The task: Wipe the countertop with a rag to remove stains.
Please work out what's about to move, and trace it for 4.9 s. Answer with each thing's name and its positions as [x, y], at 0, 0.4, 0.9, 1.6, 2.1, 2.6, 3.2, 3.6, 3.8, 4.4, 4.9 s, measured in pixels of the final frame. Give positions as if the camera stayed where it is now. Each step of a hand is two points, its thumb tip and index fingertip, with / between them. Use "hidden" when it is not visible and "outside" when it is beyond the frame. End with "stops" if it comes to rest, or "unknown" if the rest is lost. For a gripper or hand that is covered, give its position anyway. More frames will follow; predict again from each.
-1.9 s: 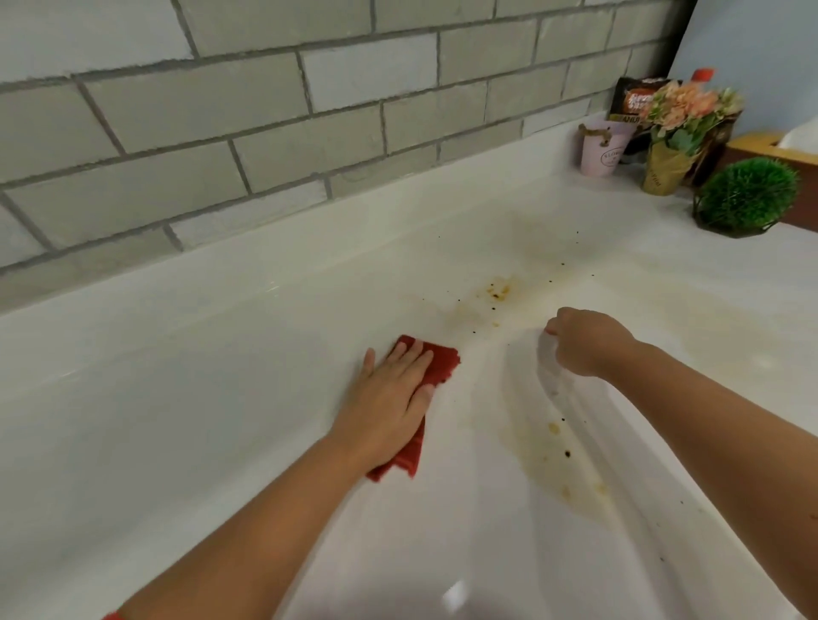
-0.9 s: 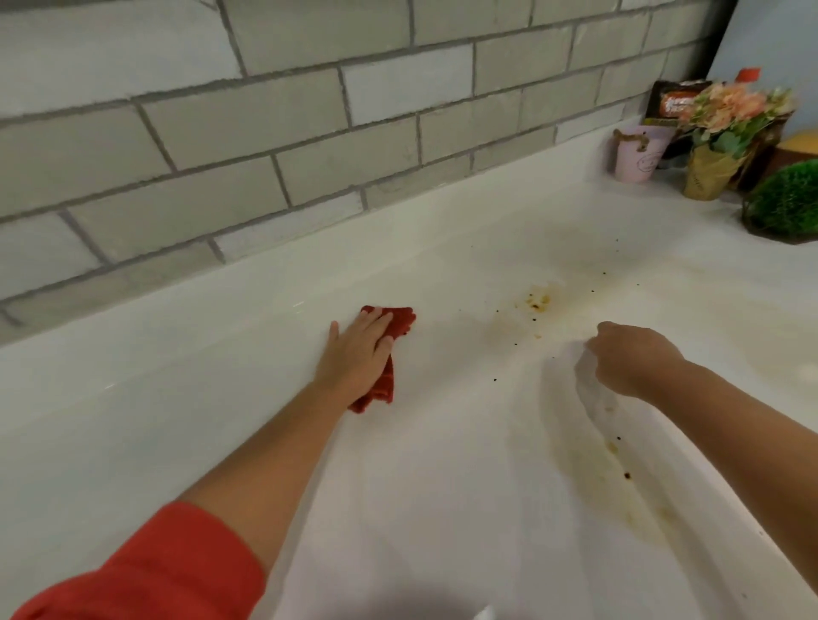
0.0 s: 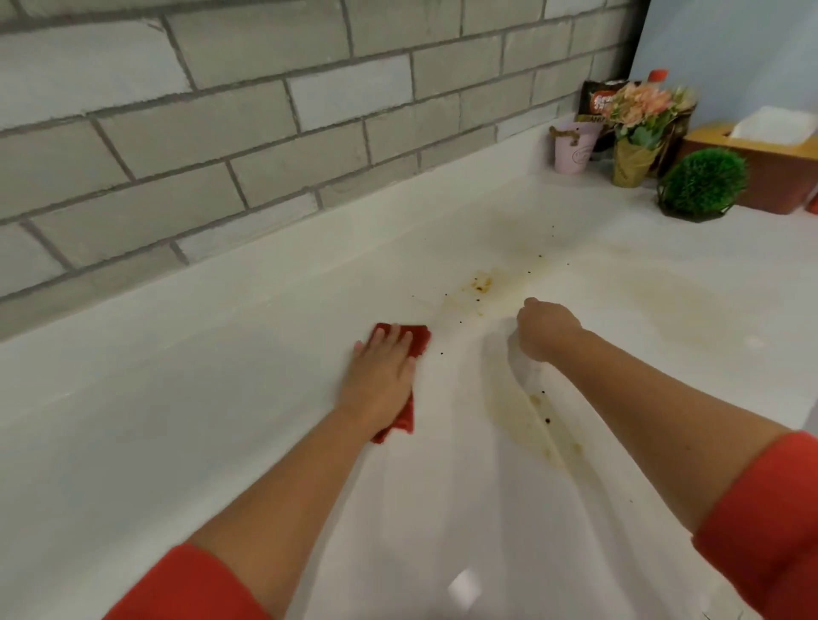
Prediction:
red cleaning rag: [397, 376] [383, 377] [458, 471] [555, 548] [621, 520] [648, 549] [604, 473] [640, 565] [660, 495] [711, 505] [630, 447]
left hand: [408, 352]/[406, 324] [392, 349]/[377, 330] [469, 441]/[459, 398] [583, 514]/[544, 450] [662, 490]/[604, 432] [699, 518]/[622, 451] [640, 445]/[578, 408] [672, 526]/[615, 460] [701, 467]/[637, 416] [742, 483]/[687, 429] [489, 399]/[466, 364]
right hand: [536, 328]/[533, 322] [581, 336]/[557, 324] [659, 399]/[635, 400] [744, 462]/[690, 422] [734, 449]/[686, 427] [731, 449]/[686, 418] [747, 448]/[700, 431] [765, 448]/[696, 394] [776, 452]/[697, 392] [764, 442]/[695, 394] [600, 427]/[592, 376]

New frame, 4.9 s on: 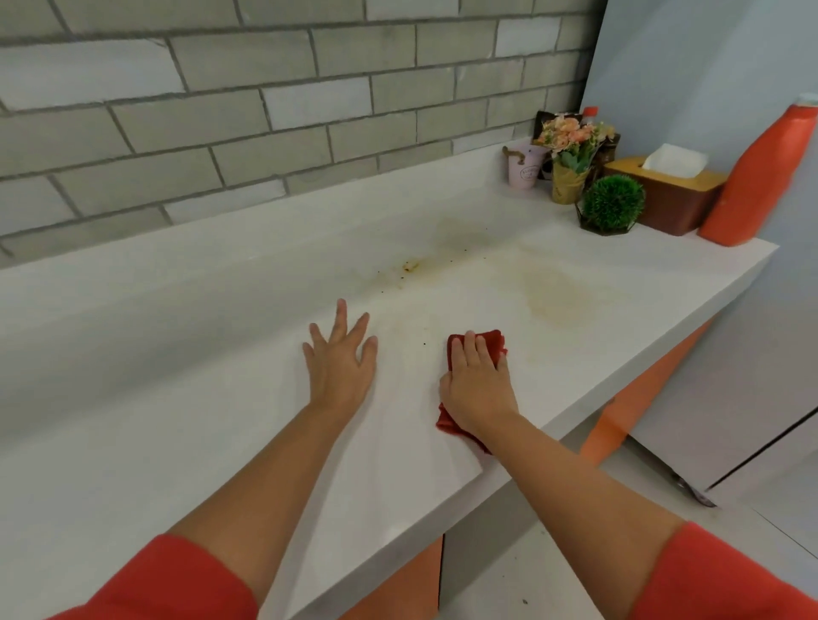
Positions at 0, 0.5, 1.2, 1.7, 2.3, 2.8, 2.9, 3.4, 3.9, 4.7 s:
red cleaning rag: [474, 385] [463, 367] [398, 349] [410, 329] [394, 320] [404, 312] [378, 309] [381, 290] [378, 288] [322, 287]
left hand: [369, 336]/[363, 313] [303, 323]/[293, 319] [302, 322]/[294, 319] [302, 320]/[295, 316] [303, 319]/[295, 315] [252, 291]/[247, 301] [265, 291]/[259, 298] [272, 293]/[267, 296] stops
right hand: [451, 365]/[459, 332] [443, 344]/[443, 317] [378, 330]/[383, 305] [390, 310]/[401, 287] [373, 303]/[377, 281] [383, 291]/[386, 272] [358, 290]/[361, 270] [364, 272]/[367, 257] [363, 270]/[357, 253] [309, 276]/[302, 261]

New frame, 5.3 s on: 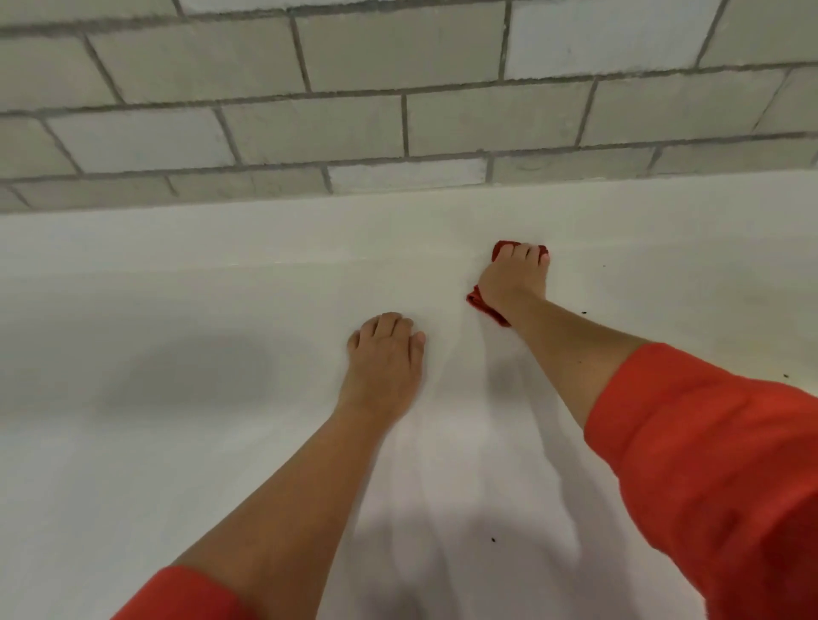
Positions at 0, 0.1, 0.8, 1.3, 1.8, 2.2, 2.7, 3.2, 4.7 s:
red cleaning rag: [509, 280] [504, 280] [514, 515] [535, 519] outside outside outside outside [403, 308]
left hand: [420, 332]/[409, 320] [420, 334]/[410, 322] [288, 333]/[307, 313] [290, 441]/[319, 416] outside/[361, 596] outside outside/[291, 600] [251, 468]/[287, 417] [324, 389]/[322, 348]
right hand: [495, 270]/[517, 247] [488, 270]/[510, 249] [478, 487]/[434, 450] [497, 490]/[466, 433] outside outside outside/[506, 585] [363, 590]/[321, 538] [386, 293]/[383, 276]

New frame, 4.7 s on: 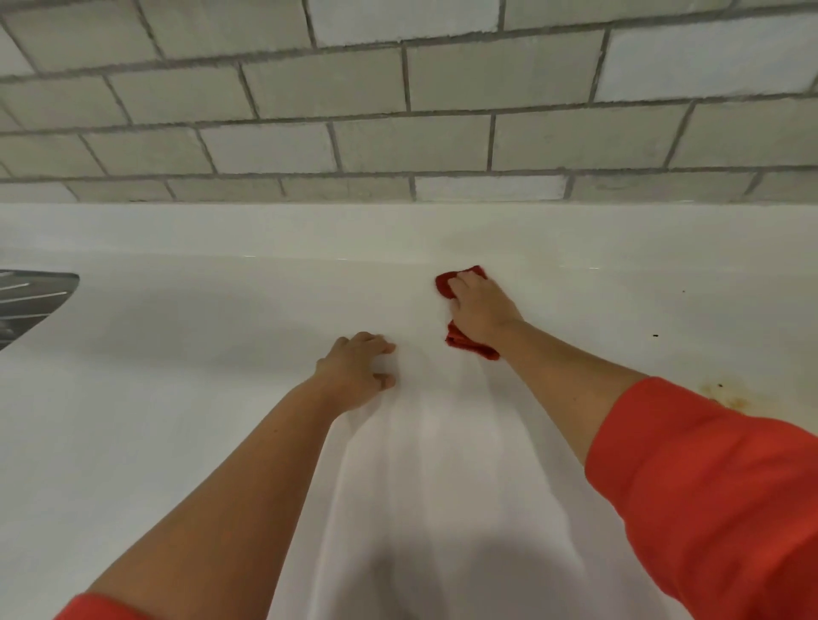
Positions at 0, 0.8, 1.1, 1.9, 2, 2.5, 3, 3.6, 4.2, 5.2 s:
red cleaning rag: [469, 312] [386, 598] outside outside outside outside outside outside outside outside
left hand: [392, 375]/[392, 340] [382, 433]/[407, 410] [375, 542]/[413, 509] outside outside outside outside outside outside outside
right hand: [455, 296]/[452, 281] [349, 577]/[325, 510] outside outside outside outside outside outside outside outside

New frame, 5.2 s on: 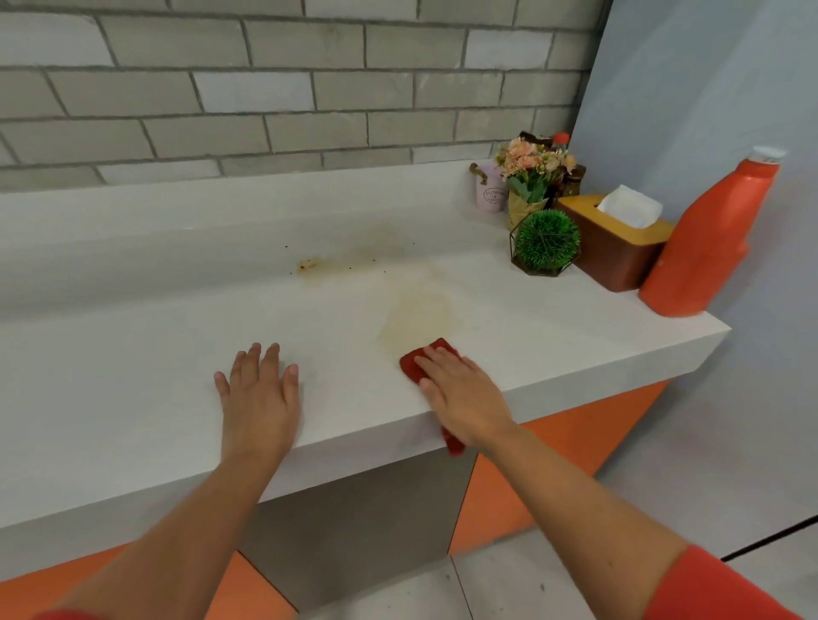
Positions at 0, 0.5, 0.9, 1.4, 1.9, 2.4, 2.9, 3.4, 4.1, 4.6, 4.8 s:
red cleaning rag: [441, 389] [375, 388] [399, 360] [378, 369] [375, 388] [338, 405] [471, 367] [539, 332] [491, 326] [475, 349] [473, 318]
left hand: [284, 367]/[267, 345] [282, 365]/[259, 341] [274, 359]/[250, 338] [249, 362]/[242, 334] [243, 360]/[232, 335] [248, 358]/[240, 335] [277, 350]/[258, 335] [314, 334]/[290, 328] stops
right hand: [423, 373]/[420, 346] [332, 374]/[345, 338] [363, 338]/[393, 315] [348, 352]/[347, 325] [349, 370]/[347, 340] [300, 388]/[299, 357] [443, 344]/[458, 316] [511, 313]/[528, 293] [462, 311]/[475, 288] [453, 334]/[438, 312] [449, 301]/[455, 281]

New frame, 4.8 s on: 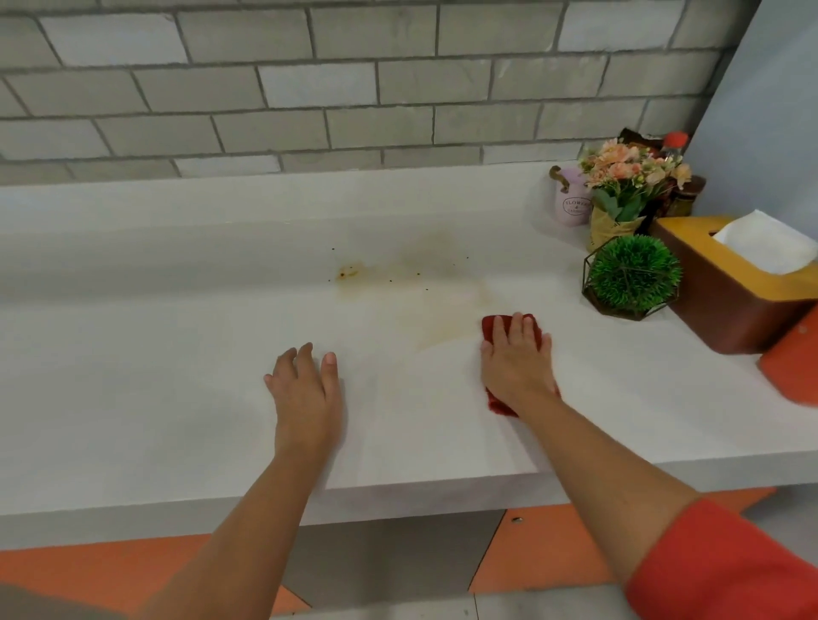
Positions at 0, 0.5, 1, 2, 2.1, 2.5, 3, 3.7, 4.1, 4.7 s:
red cleaning rag: [516, 363] [488, 376] [434, 417] [268, 386] [221, 374] [215, 420] [338, 434] [152, 419] [321, 402] [431, 368]
left hand: [324, 358]/[309, 346] [312, 357]/[304, 341] [291, 356]/[296, 344] [280, 369]/[263, 338] [238, 363]/[220, 334] [234, 403]/[219, 369] [370, 407]/[329, 373] [176, 394]/[133, 386] [332, 386]/[324, 351] [466, 354]/[450, 325]
right hand: [489, 339]/[502, 314] [468, 353]/[467, 326] [409, 392]/[403, 357] [408, 367]/[402, 364] [410, 365]/[404, 363] [401, 365]/[395, 365] [413, 364]/[408, 375] [410, 384]/[401, 378] [438, 353]/[434, 347] [470, 389]/[513, 353]

